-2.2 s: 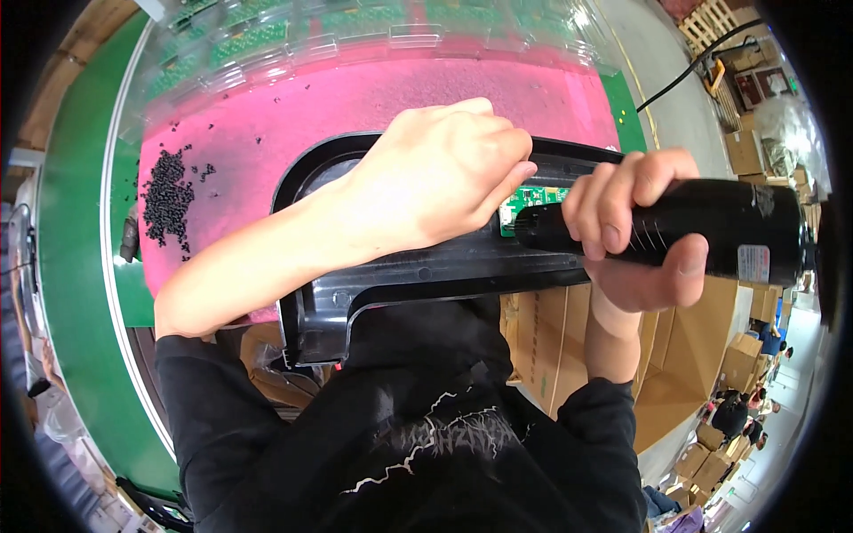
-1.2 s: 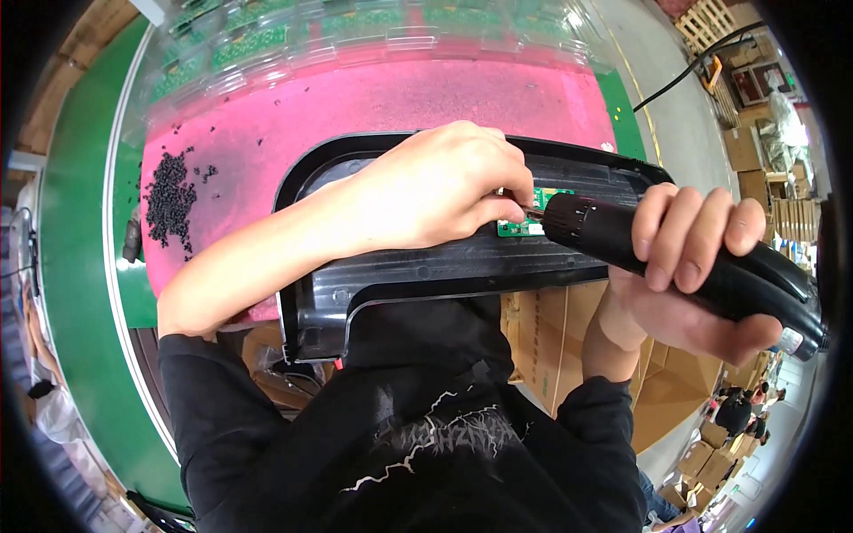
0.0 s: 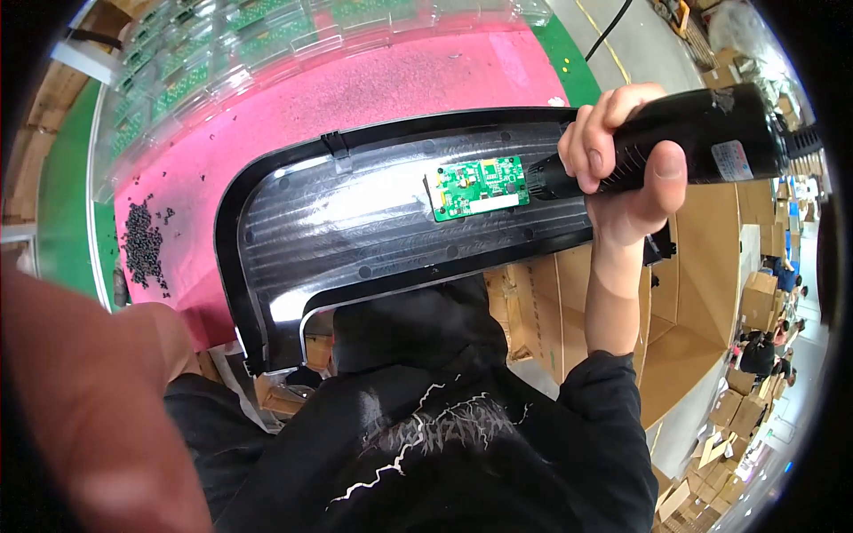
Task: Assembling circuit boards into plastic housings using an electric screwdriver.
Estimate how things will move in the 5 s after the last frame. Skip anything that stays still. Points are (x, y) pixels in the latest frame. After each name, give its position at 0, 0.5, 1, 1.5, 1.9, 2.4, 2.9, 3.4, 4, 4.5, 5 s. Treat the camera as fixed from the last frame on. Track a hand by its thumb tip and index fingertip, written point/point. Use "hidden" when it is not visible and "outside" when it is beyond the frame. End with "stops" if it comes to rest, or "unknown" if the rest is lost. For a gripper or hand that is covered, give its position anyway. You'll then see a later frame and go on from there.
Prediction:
black electric screwdriver: (660, 144) (671, 211) (637, 95) (615, 76) stops
black plastic housing with circuit board: (420, 207) (420, 207) (420, 207) (472, 216) (457, 204) (204, 22) (75, 277) (81, 308) (89, 340) stops
black plastic housing: hidden hidden hidden hidden hidden hidden (638, 282) (624, 284) (629, 245) (653, 239) (679, 233)
right hand: (672, 155)/(610, 116) (630, 231)/(610, 188) (672, 58)/(644, 69) (647, 74)/(646, 57) (693, 514)/(706, 507) (720, 330)/(727, 342) (712, 247)/(716, 246) (627, 266)/(636, 266) (569, 217)/(568, 201) (557, 180)/(547, 166) (688, 253)/(690, 245)

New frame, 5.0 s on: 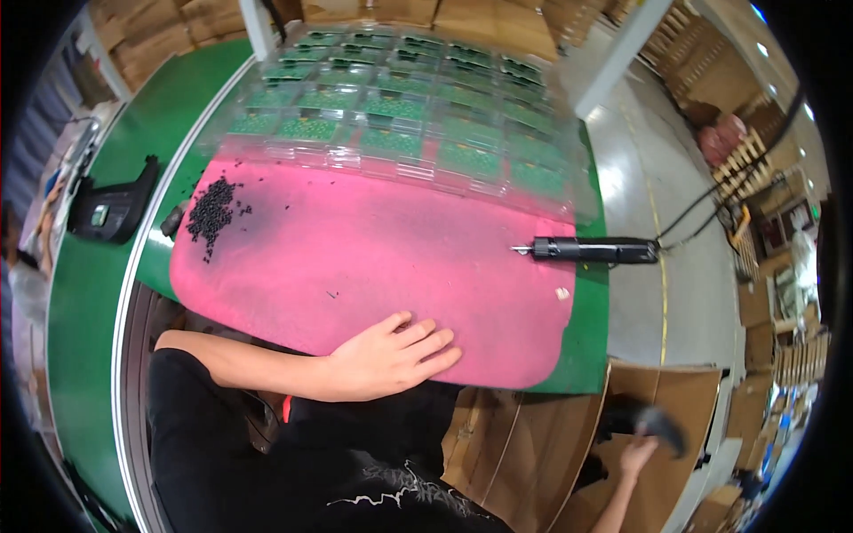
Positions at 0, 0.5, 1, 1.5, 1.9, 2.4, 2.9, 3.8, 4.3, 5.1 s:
black plastic housing: (637, 424) (744, 418) (463, 318) (434, 313) (445, 317) (438, 317) (438, 317) (438, 317) (426, 311) (426, 301)
green circuit board: hidden hidden hidden (369, 62) (357, 45) (411, 195) (485, 273) (459, 310) stops
left hand: (428, 375)/(464, 351) (434, 292)/(460, 245) (384, 238)/(405, 214) (386, 231)/(393, 216) (380, 229)/(380, 222) (386, 199)/(413, 165) (425, 270)/(464, 218) (412, 313)/(425, 278) (425, 280)/(443, 236) (264, 199)/(272, 192)

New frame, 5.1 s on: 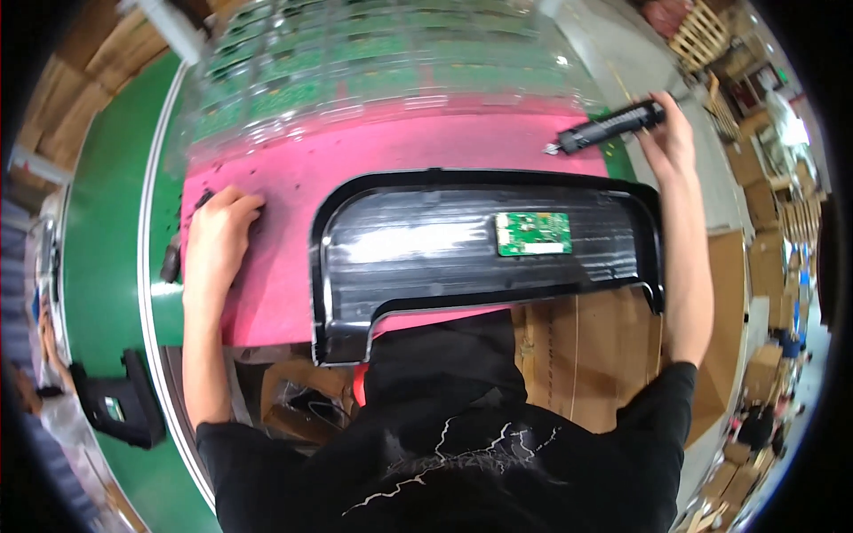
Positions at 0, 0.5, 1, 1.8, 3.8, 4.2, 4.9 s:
black electric screwdriver: (610, 127) (612, 90) (682, 142) (712, 256) (675, 180) (665, 156) (720, 236)
green circuit board: (533, 233) (533, 233) (533, 233) (533, 233) (540, 236) (540, 239) (557, 242)
small black screws: hidden (257, 201) (469, 163) (593, 228) hidden hidden hidden
left hand: (251, 214)/(257, 202) (255, 205)/(257, 191) (468, 169)/(478, 152) (549, 227)/(561, 212) (485, 247)/(484, 236) (472, 241)/(489, 236) (510, 234)/(504, 231)
right hand: (651, 91)/(647, 93) (595, 86)/(590, 76) (704, 96)/(685, 103) (806, 289)/(792, 238) (655, 151)/(643, 157) (604, 145)/(599, 148) (758, 257)/(731, 229)

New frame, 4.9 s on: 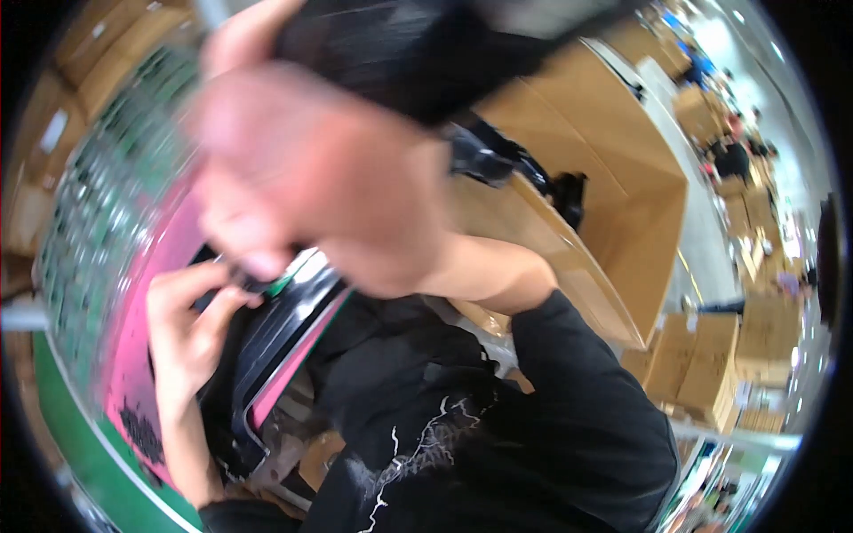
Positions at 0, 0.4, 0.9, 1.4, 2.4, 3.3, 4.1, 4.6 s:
black electric screwdriver: (386, 67) (283, 196) (329, 186) (335, 118) (297, 196) (211, 167) (202, 183) (182, 193)
black plastic housing: (287, 306) (287, 306) (287, 306) (287, 306) (287, 306) (266, 306) (263, 314) (259, 316)
green circuit board: (291, 270) (291, 270) (280, 251) (289, 248) (274, 261) stops
small black screws: hidden (199, 310) (230, 290) hidden hidden hidden hidden hidden
left hand: (244, 290)/(241, 291) (255, 297)/(258, 299) (270, 297)/(249, 284) (270, 308)/(254, 296) (272, 296)/(246, 279) (204, 258)/(198, 251) (210, 277)/(209, 266) (212, 274)/(212, 267)
right hand: (236, 87)/(222, 112) (560, 130)/(171, 82) (502, 85)/(268, 57) (303, 107)/(276, 109) (419, 14)/(224, 66) (163, 155)/(155, 168) (164, 161)/(156, 178) (151, 203)/(148, 205)

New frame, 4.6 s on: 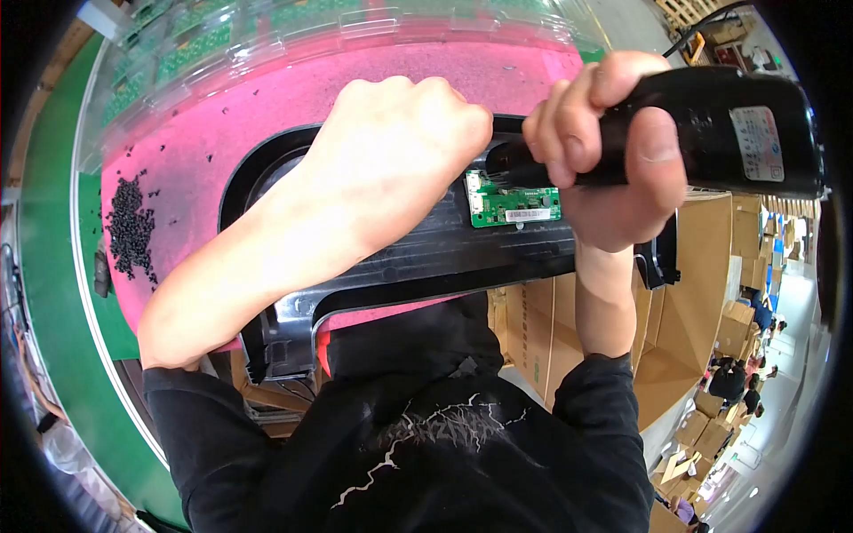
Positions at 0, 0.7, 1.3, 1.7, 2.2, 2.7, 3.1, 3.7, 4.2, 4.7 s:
black electric screwdriver: (653, 136) (691, 198) (649, 119) (683, 181) (701, 246) (666, 220) (650, 197) (614, 82) stops
black plastic housing: (446, 227) (457, 229) (446, 227) (448, 229) (462, 239) (448, 235) (436, 239) (492, 211) (394, 119) (286, 172)
green circuit board: (513, 199) (513, 199) (513, 199) (513, 199) (513, 199) (513, 199) (513, 199) (519, 201) (305, 153) (201, 230)
left hand: (443, 146)/(447, 139) (463, 150)/(469, 145) (435, 144)/(452, 138) (456, 159)/(465, 146) (505, 217)/(506, 185) (471, 177)/(487, 152) (482, 187)/(493, 163) (410, 134)/(418, 94) (134, 206)/(117, 149) (78, 228)/(35, 176)
right hand: (673, 128)/(600, 75) (787, 242)/(750, 145) (664, 121)/(589, 77) (758, 218)/(699, 135) (793, 346)/(786, 238) (687, 270)/(621, 166) (627, 248)/(585, 160) (724, 137)/(703, 112) (713, 231)/(711, 229) (611, 294)/(619, 288)

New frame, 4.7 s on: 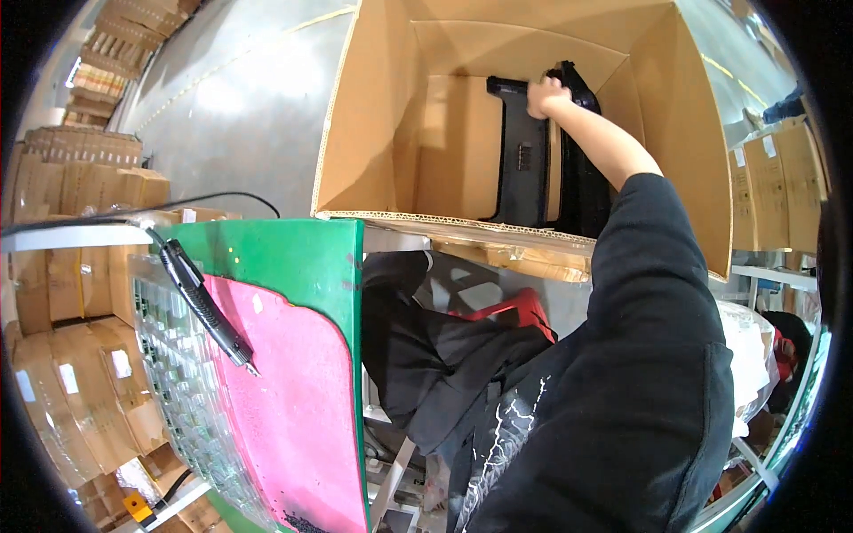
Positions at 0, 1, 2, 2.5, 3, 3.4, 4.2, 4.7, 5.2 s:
black plastic housing: (287, 467) outside outside outside stops
black plastic housing: (522, 153) (570, 119) (345, 415) (332, 394) (346, 385) stops
green circuit board: (295, 510) outside outside outside stops
green circuit board: hidden hidden hidden hidden (205, 480) (223, 455) (291, 416) stops
left hand: outside (249, 516)/(247, 515) outside (238, 502)/(227, 502) (219, 490)/(211, 488) (225, 478)/(217, 468) (313, 449)/(277, 429) (317, 452)/(281, 429) (318, 455)/(279, 427)
right hand: (540, 110)/(537, 91) (556, 77)/(561, 79) (402, 318)/(369, 348) (390, 332)/(343, 363) (395, 352)/(341, 372) (288, 439)/(214, 433) (316, 397)/(269, 385) (318, 394)/(271, 382) (203, 359)/(172, 344)

